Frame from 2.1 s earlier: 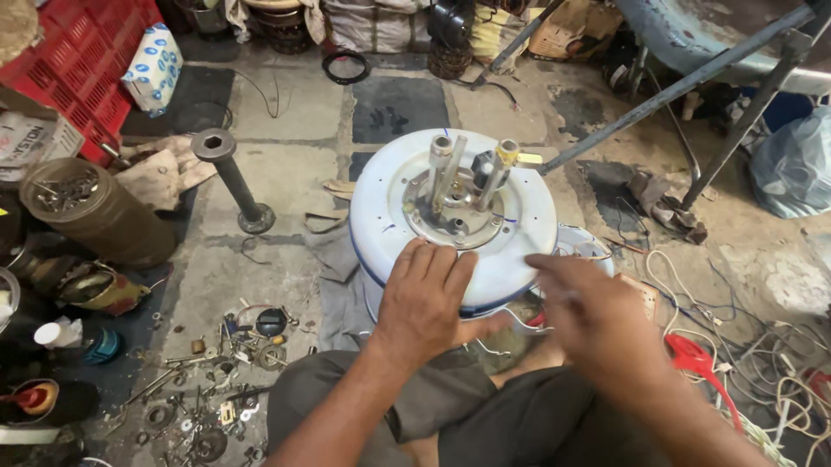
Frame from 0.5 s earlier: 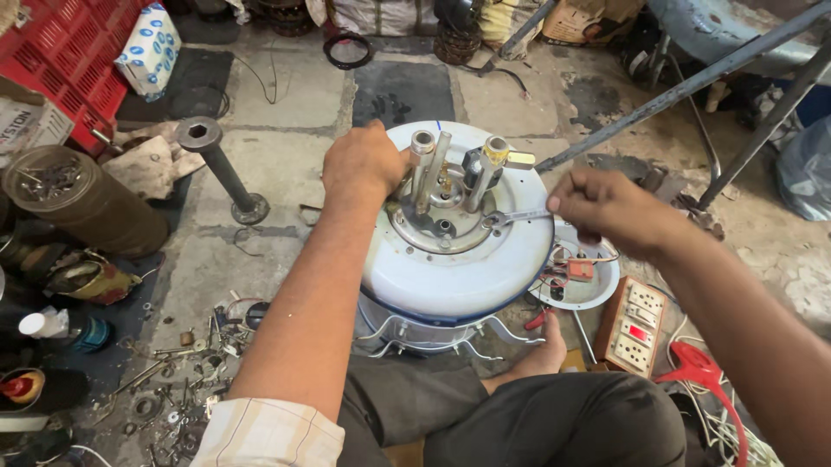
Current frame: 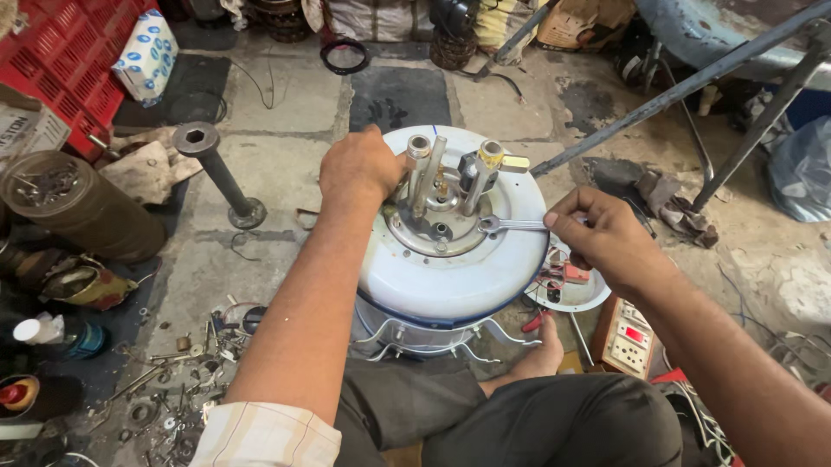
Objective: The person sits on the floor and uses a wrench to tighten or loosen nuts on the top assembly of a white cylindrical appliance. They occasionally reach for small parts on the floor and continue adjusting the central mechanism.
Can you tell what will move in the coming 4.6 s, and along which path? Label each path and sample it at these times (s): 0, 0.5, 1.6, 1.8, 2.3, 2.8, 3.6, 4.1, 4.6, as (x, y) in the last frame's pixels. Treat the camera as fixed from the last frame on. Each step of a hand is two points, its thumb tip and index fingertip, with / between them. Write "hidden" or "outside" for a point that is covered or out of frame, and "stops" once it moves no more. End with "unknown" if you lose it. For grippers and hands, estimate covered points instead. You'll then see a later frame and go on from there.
right hand: (547, 221)/(552, 225) (540, 247)/(553, 251) (571, 229)/(542, 212) (580, 240)/(535, 220) (572, 232)/(531, 216) (578, 257)/(534, 228) (554, 224)/(547, 214) (542, 207)/(536, 202) (550, 223)/(547, 212)

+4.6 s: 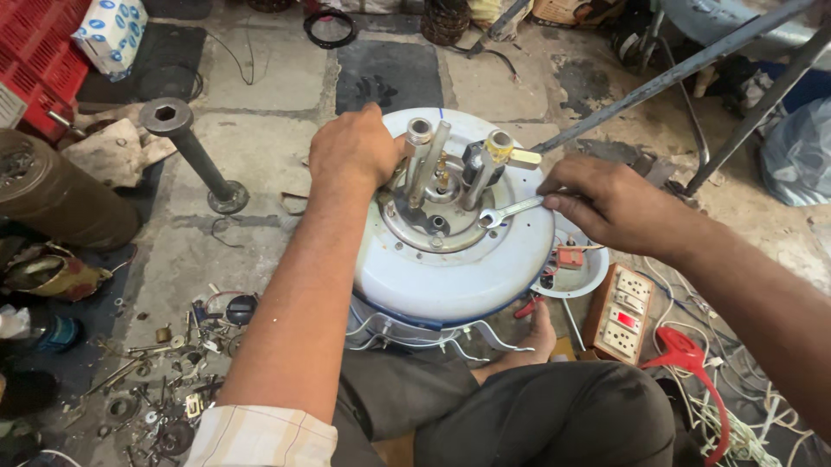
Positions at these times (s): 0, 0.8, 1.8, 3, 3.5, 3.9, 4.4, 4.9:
silver open-end wrench: (519, 208) (518, 243) (531, 255) (529, 266) (522, 267) (523, 259) (514, 259) (499, 265)
white cylindrical water heater tank: (447, 232) (448, 249) (445, 243) (444, 247) (448, 248) stops
left hand: (413, 140)/(372, 127) (398, 156)/(389, 131) (405, 148)/(382, 131) (417, 153)/(382, 131) (415, 155)/(382, 139) (414, 156)/(381, 138) (416, 152)/(377, 121) (421, 151)/(379, 126)
right hand: (546, 206)/(543, 195) (557, 254)/(547, 239) (562, 304)/(557, 266) (575, 315)/(547, 269) (573, 310)/(537, 262) (579, 296)/(537, 253) (556, 304)/(531, 259) (514, 301)/(511, 267)

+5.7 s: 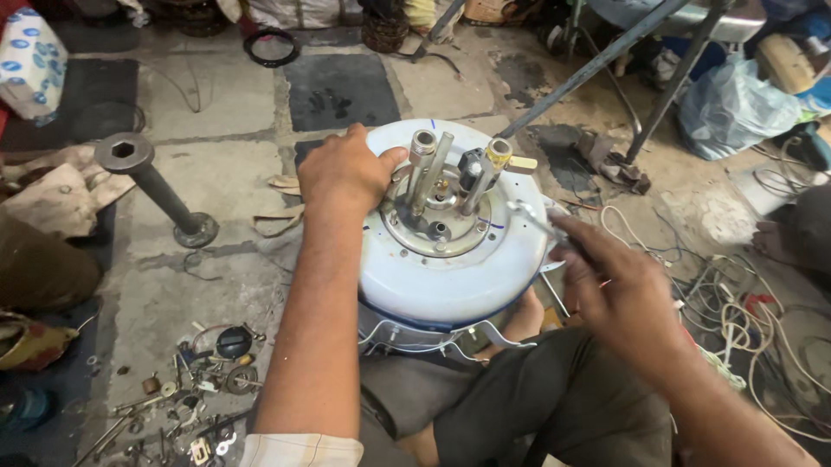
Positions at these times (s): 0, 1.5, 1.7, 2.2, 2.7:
silver open-end wrench: (540, 223) (504, 237) (505, 244) (506, 238) (508, 234)
right hand: (565, 259)/(556, 220) (555, 253)/(515, 229) (543, 269)/(516, 239) (547, 285)/(531, 247) (541, 236)/(518, 225)

